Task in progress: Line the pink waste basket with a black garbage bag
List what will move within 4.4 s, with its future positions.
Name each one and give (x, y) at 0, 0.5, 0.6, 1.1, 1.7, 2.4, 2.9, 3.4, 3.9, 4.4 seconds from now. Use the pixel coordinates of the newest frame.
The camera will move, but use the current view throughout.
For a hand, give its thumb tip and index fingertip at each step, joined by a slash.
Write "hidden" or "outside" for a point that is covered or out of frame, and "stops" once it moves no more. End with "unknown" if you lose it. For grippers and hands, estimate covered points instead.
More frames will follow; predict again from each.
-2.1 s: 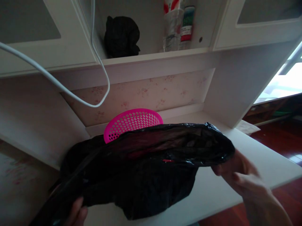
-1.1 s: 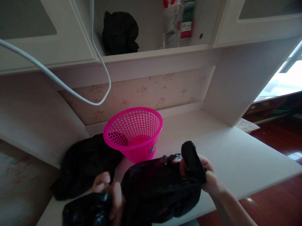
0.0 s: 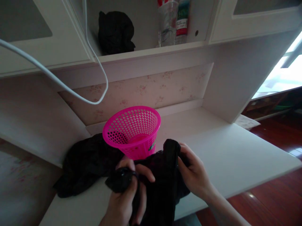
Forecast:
filled black garbage bag: (158, 182) (152, 178) (155, 174) (158, 177) (155, 178) (159, 183) (157, 175) (156, 172) (156, 185) (155, 187)
left hand: (133, 178)/(136, 172) (176, 189)/(166, 171) (173, 184)/(160, 166) outside (170, 221)/(185, 207) (152, 173)/(158, 167) (155, 167)/(152, 165) (157, 166)/(156, 164) (151, 163)/(154, 161) (148, 161)/(148, 160)
right hand: (174, 154)/(169, 152) (169, 165)/(163, 162) (169, 187)/(164, 165) (179, 168)/(175, 173) (154, 161)/(160, 170) (170, 156)/(170, 152) (164, 188)/(156, 187) (154, 187)/(161, 181) (169, 173)/(168, 161) (176, 169)/(174, 162)

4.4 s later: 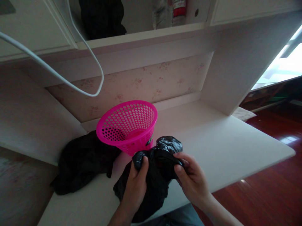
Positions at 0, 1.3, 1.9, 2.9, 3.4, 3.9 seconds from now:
filled black garbage bag: (152, 182) (148, 179) (149, 175) (205, 169) (207, 137) (202, 139)
right hand: (174, 164)/(171, 157) (180, 163)/(175, 166) (182, 169)/(179, 151) (205, 149)/(212, 150) (208, 116)/(212, 120) (201, 118)/(204, 122)

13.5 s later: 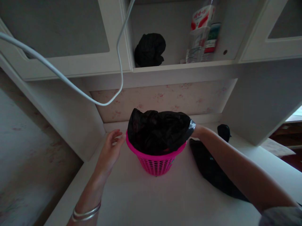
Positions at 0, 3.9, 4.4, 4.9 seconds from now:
empty black garbage bag: hidden (154, 151) (156, 139) (155, 145)
pink waste basket: (156, 160) (154, 156) (156, 141) (155, 151)
left hand: (125, 135)/(121, 132) (134, 127)/(135, 125) (124, 136)/(126, 133) (151, 164)/(151, 171)

